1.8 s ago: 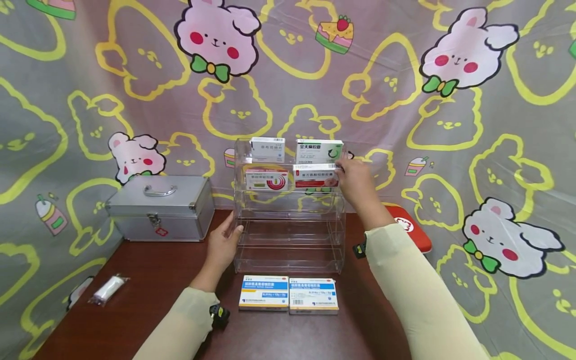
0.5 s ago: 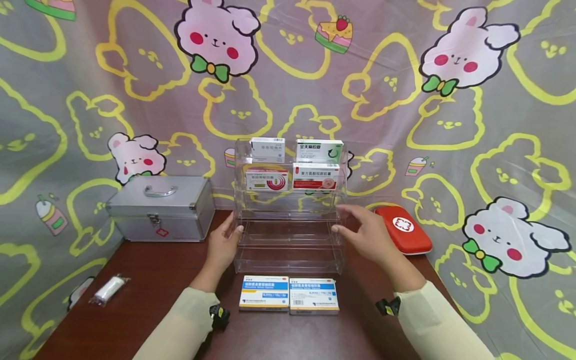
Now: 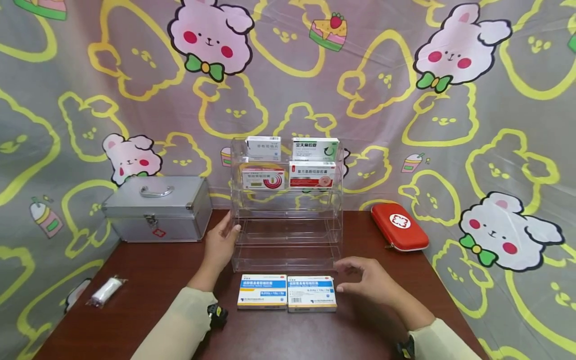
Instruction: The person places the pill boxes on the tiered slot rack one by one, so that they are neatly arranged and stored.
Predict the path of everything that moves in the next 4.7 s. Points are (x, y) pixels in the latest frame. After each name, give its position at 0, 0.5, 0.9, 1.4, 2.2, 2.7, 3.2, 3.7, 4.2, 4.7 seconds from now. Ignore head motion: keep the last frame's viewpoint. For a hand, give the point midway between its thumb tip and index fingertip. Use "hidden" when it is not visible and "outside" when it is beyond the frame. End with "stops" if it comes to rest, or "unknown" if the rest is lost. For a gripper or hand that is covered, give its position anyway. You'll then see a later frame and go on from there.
blue and white pill box with barcode: (311, 293) (311, 293) (311, 293) (312, 293) (317, 291) (318, 289) (314, 239) (295, 195) (274, 197) (261, 204)
right hand: (335, 278) (330, 290) (327, 293) (327, 293) (334, 283) (336, 282) (335, 235) (315, 191) (291, 191) (278, 196)

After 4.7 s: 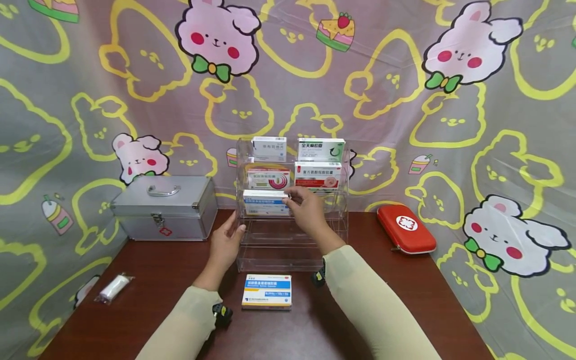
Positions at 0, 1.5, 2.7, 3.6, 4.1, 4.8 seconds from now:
blue, white and yellow pill box: (267, 292) (267, 292) (267, 290) (265, 291) (277, 292) (283, 289)
right hand: (283, 196) (291, 224) (289, 290) (283, 291) (293, 292) (302, 286)

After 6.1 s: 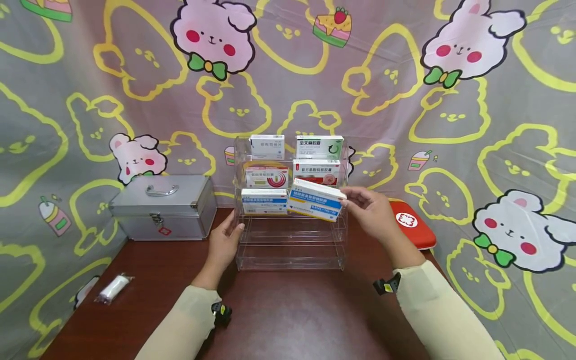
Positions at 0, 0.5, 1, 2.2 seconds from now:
blue, white and yellow pill box: (316, 201) (321, 186) (318, 191) (313, 201)
right hand: (339, 198) (342, 180) (339, 184) (334, 196)

